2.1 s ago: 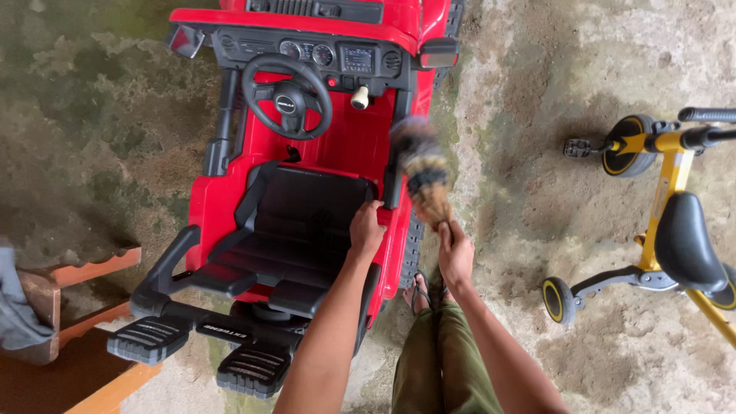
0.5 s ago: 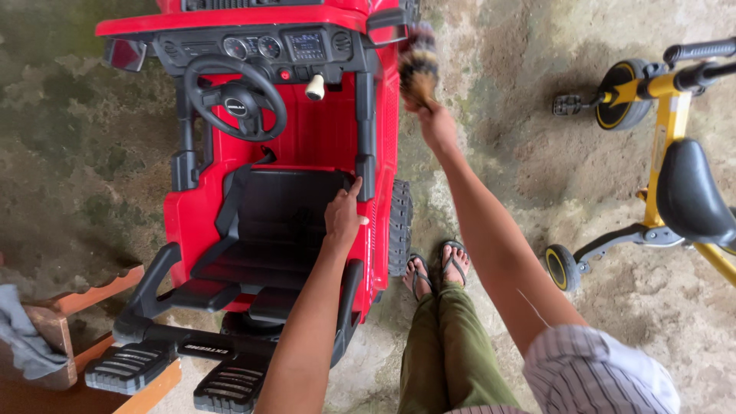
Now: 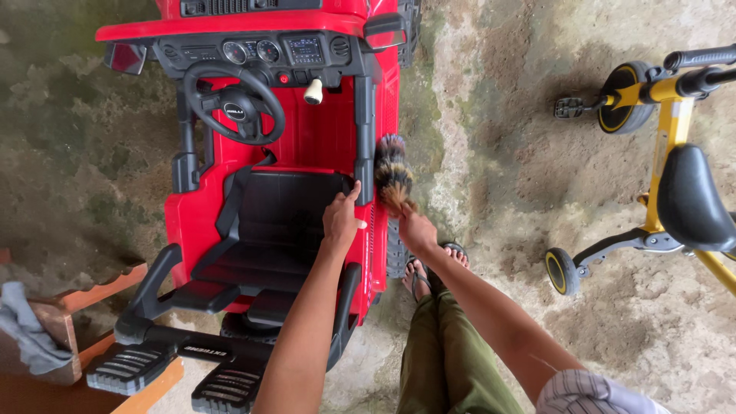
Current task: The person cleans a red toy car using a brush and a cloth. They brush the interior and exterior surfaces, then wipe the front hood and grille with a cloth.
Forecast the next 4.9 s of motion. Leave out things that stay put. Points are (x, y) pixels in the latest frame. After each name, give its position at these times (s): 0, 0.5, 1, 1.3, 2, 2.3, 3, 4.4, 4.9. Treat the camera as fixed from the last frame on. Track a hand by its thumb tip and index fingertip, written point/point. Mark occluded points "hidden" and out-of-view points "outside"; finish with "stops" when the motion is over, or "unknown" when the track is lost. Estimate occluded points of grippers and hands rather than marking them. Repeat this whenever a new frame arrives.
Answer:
feather duster brush: (393, 177) (387, 113) (382, 97) (397, 172) (452, 174) (384, 123) (353, 102) (379, 95) (272, 85)
left hand: (362, 225)/(357, 180) (357, 226)/(351, 181) (355, 222)/(347, 178) (357, 226)/(353, 183) (344, 191)/(327, 166) (312, 194)/(297, 174) (248, 162)/(239, 140) (247, 147)/(234, 122) (251, 153)/(240, 128)
right hand: (403, 213)/(402, 203) (395, 142)/(393, 138) (396, 147)/(394, 141) (415, 199)/(414, 203) (488, 220)/(492, 212) (428, 152)/(429, 136) (400, 118)/(395, 113) (413, 124)/(418, 117) (323, 97)/(323, 92)

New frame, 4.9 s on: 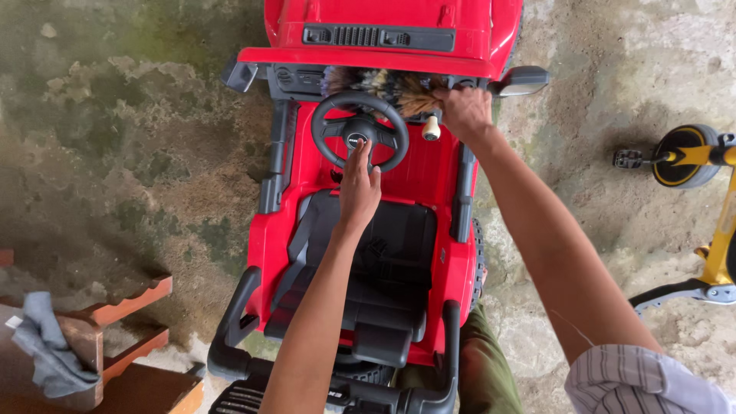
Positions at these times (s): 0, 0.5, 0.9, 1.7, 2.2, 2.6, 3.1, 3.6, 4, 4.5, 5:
feather duster brush: (385, 87) (420, 85) (513, 117) (503, 126) (515, 128) (482, 99) (465, 95) (558, 136) (529, 114) (496, 149) (466, 115)
left hand: (377, 167)/(367, 139) (381, 167)/(373, 139) (383, 164)/(373, 136) (388, 167)/(379, 140) (395, 166)/(386, 139) (395, 168)/(388, 141) (393, 160)/(385, 134) (446, 102)/(440, 100) (439, 91)/(431, 95) (445, 92)/(437, 88) (395, 110)/(397, 90)
right hand: (445, 102)/(442, 97) (489, 98)/(474, 85) (565, 149)/(565, 142) (542, 160)/(545, 144) (534, 169)/(541, 156) (541, 120)/(539, 121) (521, 121)/(512, 125) (549, 182)/(536, 185) (521, 161)/(503, 163) (509, 184)/(500, 197) (502, 150)/(501, 157)

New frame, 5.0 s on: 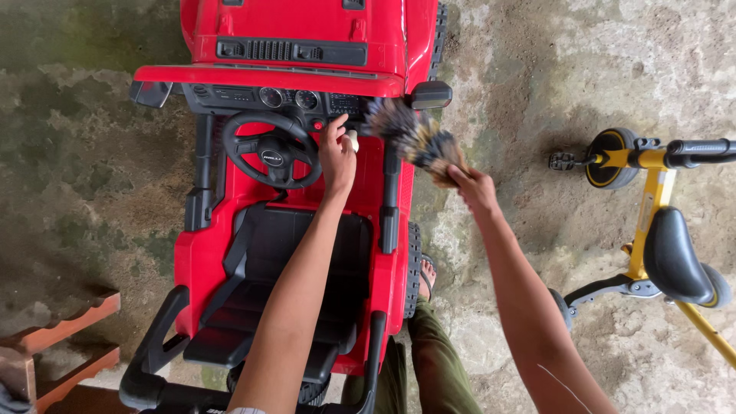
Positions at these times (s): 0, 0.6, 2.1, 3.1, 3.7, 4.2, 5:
feather duster brush: (419, 140) (443, 127) (414, 137) (379, 203) (360, 149) (335, 152) (331, 160)
left hand: (344, 137)/(345, 117) (323, 151)/(323, 131) (329, 173)/(329, 155) (318, 182)/(316, 166) (312, 199)/(309, 184) (310, 203)/(308, 189) (313, 204)/(314, 192)
right hand: (453, 176)/(454, 181) (486, 147)/(488, 155) (464, 150)/(464, 153) (406, 201)/(403, 191) (392, 195)/(394, 178) (377, 180)/(375, 165) (375, 180)/(375, 167)

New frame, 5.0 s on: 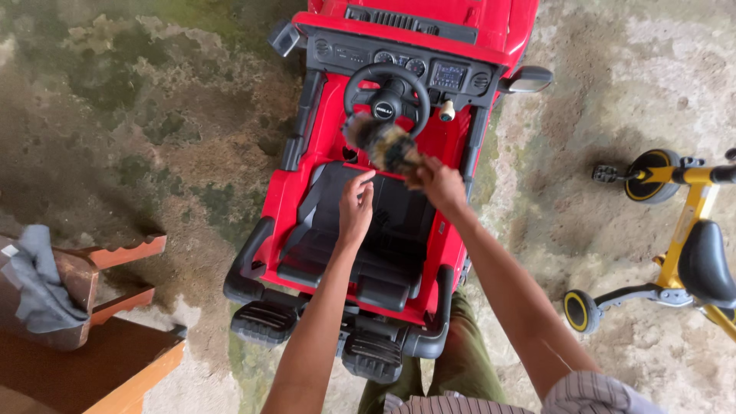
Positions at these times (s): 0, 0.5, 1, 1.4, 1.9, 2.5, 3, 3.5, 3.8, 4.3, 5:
feather duster brush: (386, 145) (406, 150) (482, 178) (439, 161) (430, 110) (499, 136) (479, 142) (483, 202) (456, 131) (495, 137) (382, 72)
left hand: (371, 183)/(372, 172) (368, 182)/(371, 171) (374, 179)/(376, 168) (371, 184)/(374, 173) (378, 187)/(381, 174) (390, 187)/(392, 177) (394, 187)/(397, 178) (392, 186)/(395, 176) (395, 185)/(398, 175) (391, 182)/(393, 172) (369, 188)/(371, 176)
right hand: (426, 171)/(426, 159) (452, 167)/(450, 167) (520, 202)/(515, 201) (477, 177)/(470, 179) (471, 155)/(476, 148) (523, 175)/(528, 168) (509, 173)/(518, 161) (521, 211)/(524, 205) (486, 160)/(488, 163) (520, 164)/(523, 161) (415, 124)/(421, 100)

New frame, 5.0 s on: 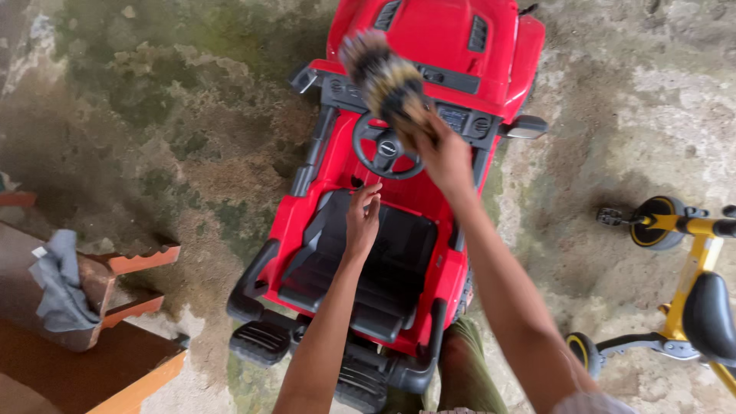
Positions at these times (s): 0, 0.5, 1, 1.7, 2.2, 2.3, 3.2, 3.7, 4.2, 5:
feather duster brush: (391, 87) (526, 136) (492, 162) (463, 156) (428, 160) (418, 180) (550, 67) outside outside outside
left hand: (378, 198)/(379, 187) (369, 200)/(368, 189) (384, 207)/(383, 195) (450, 226)/(447, 216) (415, 233)/(413, 221) (397, 232)/(394, 221) (386, 171)/(386, 155) outside outside outside
right hand: (423, 137)/(429, 114) (512, 183)/(522, 172) (502, 207)/(509, 193) (486, 189)/(486, 174) (437, 196)/(432, 191) (430, 212)/(423, 209) (584, 117)/(564, 116) outside outside outside

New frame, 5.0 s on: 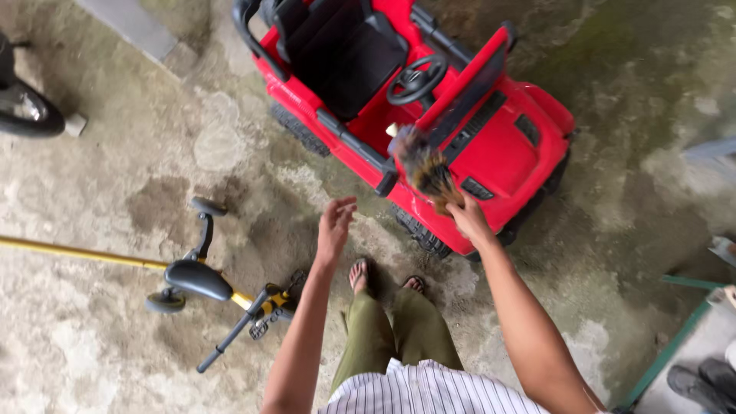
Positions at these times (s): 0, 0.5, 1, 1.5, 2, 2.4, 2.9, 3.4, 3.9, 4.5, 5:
feather duster brush: (425, 170) (390, 175) (406, 157) (476, 186) (452, 183) (421, 194) (410, 202) (418, 189) (398, 133) (391, 129) (405, 165)
left hand: (350, 210)/(353, 201) (337, 225)/(340, 216) (333, 222)/(336, 214) (384, 222)/(388, 215) (383, 223)/(385, 215) (361, 220)/(364, 213) (342, 212)/(346, 207) (343, 208)/(347, 201) (339, 210)/(343, 204) stops
right hand: (446, 202)/(450, 189) (406, 177)/(403, 169) (433, 166)/(435, 152) (494, 213)/(501, 207) (476, 209)/(484, 195) (420, 204)/(423, 186) (408, 206)/(415, 193) (406, 188)/(412, 177) (418, 142)/(418, 140) (411, 148)/(408, 141) (409, 164)/(409, 159)

